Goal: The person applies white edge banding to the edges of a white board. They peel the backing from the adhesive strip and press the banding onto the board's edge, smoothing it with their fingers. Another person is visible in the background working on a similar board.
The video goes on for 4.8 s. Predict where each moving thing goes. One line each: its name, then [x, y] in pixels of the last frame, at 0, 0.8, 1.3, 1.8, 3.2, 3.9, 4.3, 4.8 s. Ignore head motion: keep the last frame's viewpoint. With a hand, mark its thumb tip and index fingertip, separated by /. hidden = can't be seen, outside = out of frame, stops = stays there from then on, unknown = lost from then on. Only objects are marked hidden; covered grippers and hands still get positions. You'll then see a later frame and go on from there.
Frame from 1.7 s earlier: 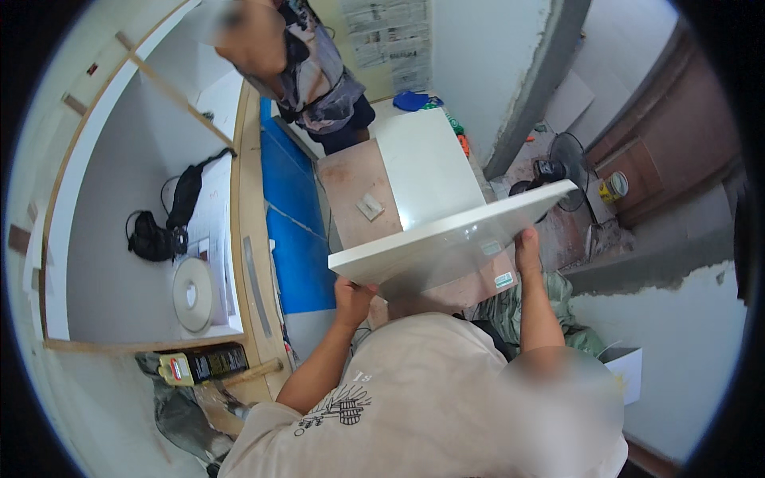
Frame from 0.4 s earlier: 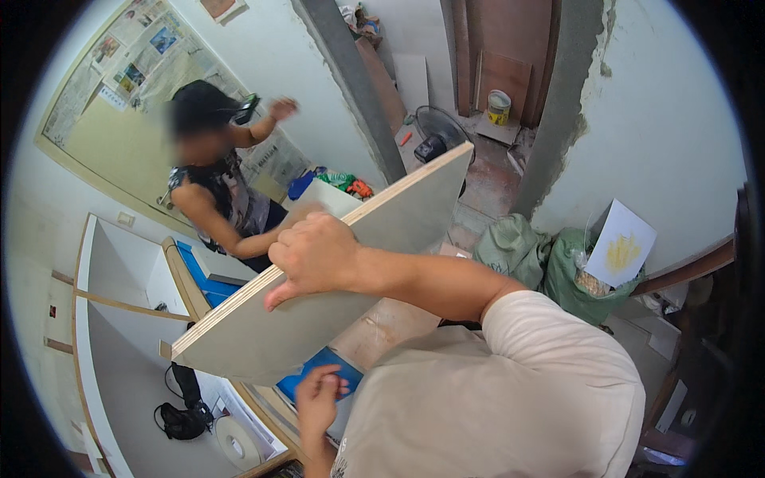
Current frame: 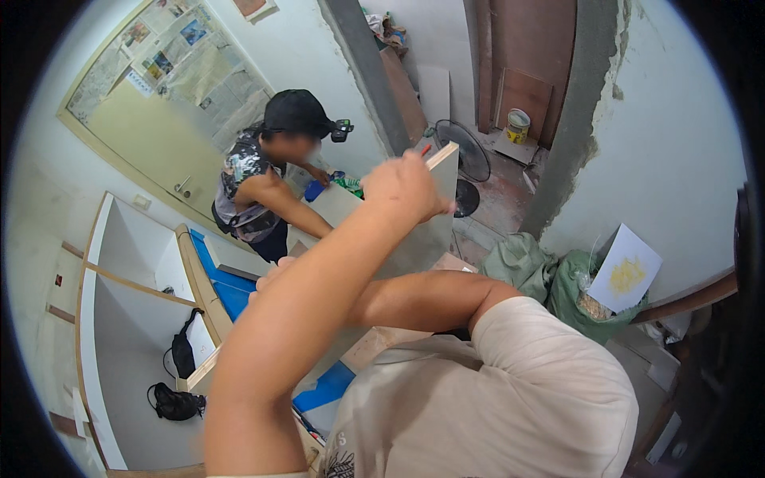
off-white laminated board: [400, 253] [356, 246] [290, 178] [313, 276] [357, 310] [347, 308] [349, 293] [335, 299]
left hand: [441, 208]/[409, 178] [335, 213]/[311, 180] [217, 244]/[179, 220] [267, 347]/[235, 322] [322, 353]/[306, 350] [257, 364]/[258, 357] stops
right hand: [274, 322]/[272, 306] [209, 364]/[197, 355] [465, 149]/[474, 131] [400, 220]/[394, 203] [405, 237]/[394, 232] [395, 253]/[404, 214] [296, 355]/[274, 341] [376, 274]/[354, 243]

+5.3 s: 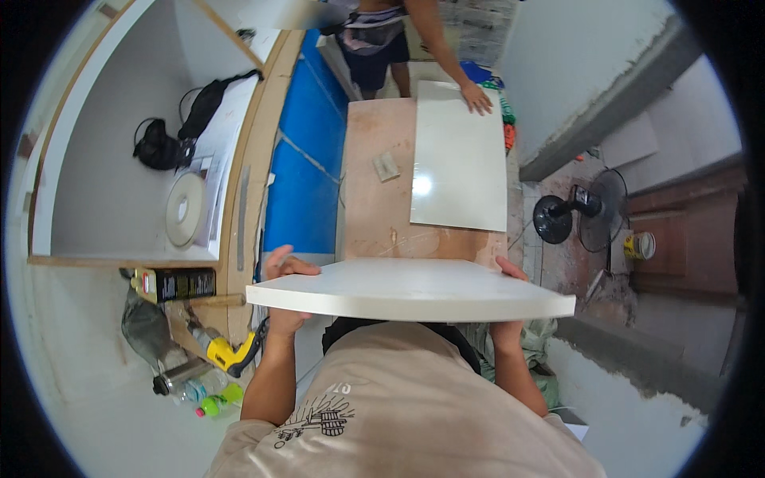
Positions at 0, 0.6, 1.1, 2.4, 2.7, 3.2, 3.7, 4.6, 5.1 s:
off-white laminated board: [406, 284] [339, 215] [259, 135] [253, 143] [269, 148] [274, 153] [279, 151] [279, 158] [279, 158]
left hand: [315, 308]/[286, 246] [239, 285]/[239, 265] [202, 199]/[213, 185] [217, 180]/[225, 172] [220, 183]/[226, 178] [216, 182]/[227, 176] [218, 177]/[225, 177] [303, 318]/[309, 321] outside
right hand: [507, 293]/[511, 263] [463, 129]/[448, 112] [265, 28]/[268, 40] [394, 219]/[396, 225] [431, 282]/[438, 286] [424, 302]/[432, 304] [442, 316]/[448, 317] [449, 372]/[450, 374] [465, 363]/[465, 364]

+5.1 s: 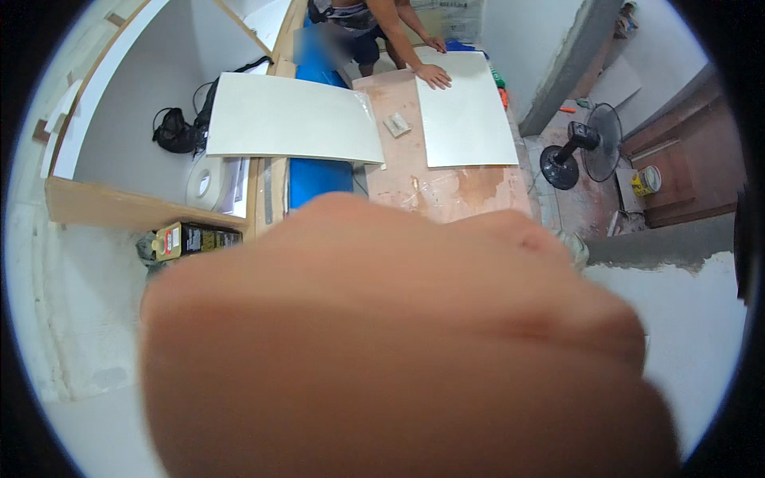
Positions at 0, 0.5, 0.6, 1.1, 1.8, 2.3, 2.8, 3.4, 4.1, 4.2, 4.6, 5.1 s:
left hand: [492, 431]/[478, 411] [509, 393]/[493, 375] [516, 392]/[499, 373] [499, 424]/[483, 400] [346, 317]/[347, 322] [340, 343]/[345, 349] [314, 350]/[319, 354] [308, 338]/[314, 345] [322, 277]/[326, 282] [323, 275]/[326, 280] [341, 258]/[340, 262] [351, 228]/[352, 223]
right hand: [506, 309]/[506, 313] [503, 319]/[504, 321] [502, 317]/[502, 319] [502, 318]/[503, 321] [483, 367]/[481, 368] [483, 362]/[481, 363] [479, 367]/[476, 367] [487, 367]/[486, 367] [495, 356]/[494, 358] [496, 356]/[495, 358] [477, 360]/[475, 362] [454, 365]/[453, 366]

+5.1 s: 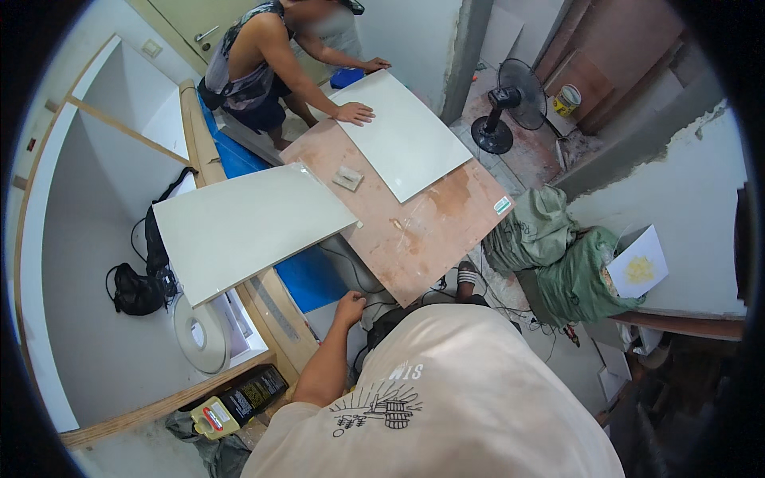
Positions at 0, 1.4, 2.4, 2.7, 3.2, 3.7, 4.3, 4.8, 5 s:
left hand: [364, 300]/[359, 295] [365, 285]/[360, 282] [360, 301]/[353, 298] [367, 304]/[361, 302] [378, 306]/[370, 315] [391, 280]/[388, 288] [681, 236]/[632, 227] [593, 264]/[558, 237] [418, 277]/[422, 274]
right hand: [518, 353]/[517, 354] [485, 365]/[486, 370] [503, 367]/[500, 369] [509, 348]/[507, 351] [524, 326]/[523, 330] [537, 282]/[538, 284] [521, 227]/[522, 232] [531, 258]/[533, 258] [526, 255]/[528, 258]

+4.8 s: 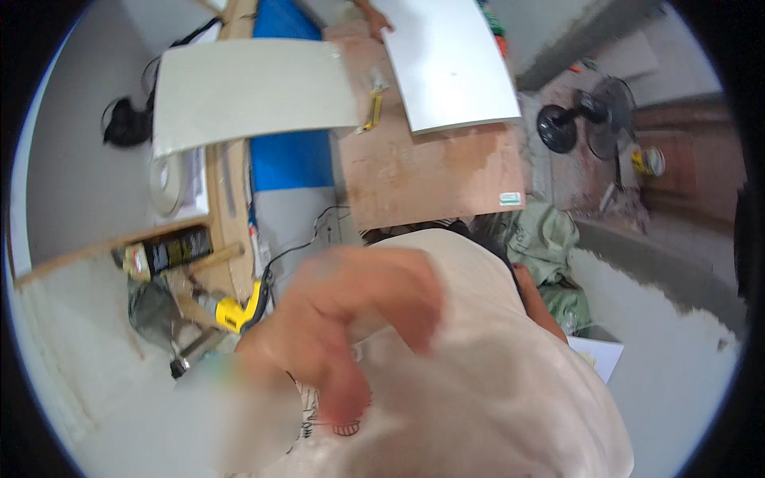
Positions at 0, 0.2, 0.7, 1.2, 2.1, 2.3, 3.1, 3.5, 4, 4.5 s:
left hand: [350, 429]/[419, 336] [347, 221]/[353, 220] [341, 287]/[342, 282] [335, 277]/[328, 270] [357, 251]/[349, 241] [395, 202]/[389, 183] [423, 146]/[423, 126] [418, 142]/[423, 125] [413, 140]/[421, 124] [422, 148]/[418, 123]
right hand: [505, 265]/[508, 266] [501, 259]/[502, 264] [496, 264]/[499, 268] [500, 260]/[502, 265] [504, 246]/[509, 247] [501, 198]/[507, 189] [483, 139]/[484, 119] [454, 142]/[452, 122] [421, 143]/[423, 124] [466, 134]/[466, 117]

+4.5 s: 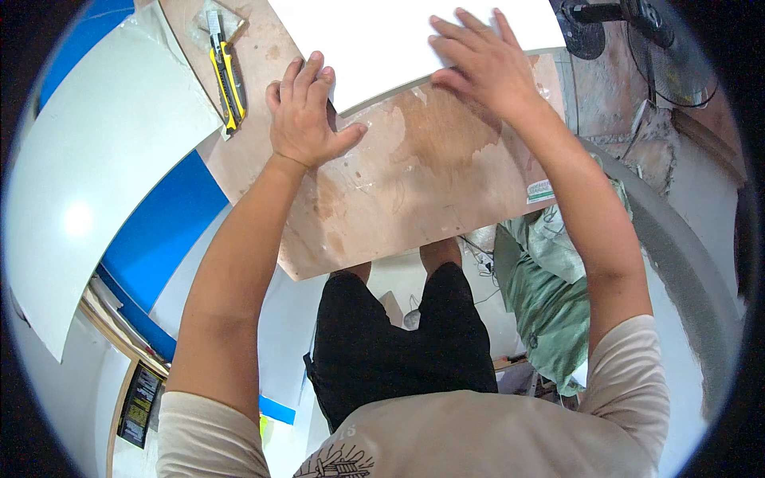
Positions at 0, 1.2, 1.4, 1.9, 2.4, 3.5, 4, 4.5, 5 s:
left hand: [353, 118]/[330, 70] [328, 85]/[323, 56] [324, 88]/[321, 57] [333, 94]/[325, 83] [327, 92]/[328, 84] [319, 86]/[319, 83] [319, 84]/[314, 77] [327, 82]/[322, 74] [326, 85]/[324, 77]
right hand: [444, 70]/[439, 32] [502, 65]/[491, 48] [499, 60]/[490, 43] [497, 51]/[490, 37] [486, 50]/[484, 39] [555, 26]/[554, 11] [563, 23]/[567, 8] [560, 27]/[557, 12] [558, 20]/[556, 5]

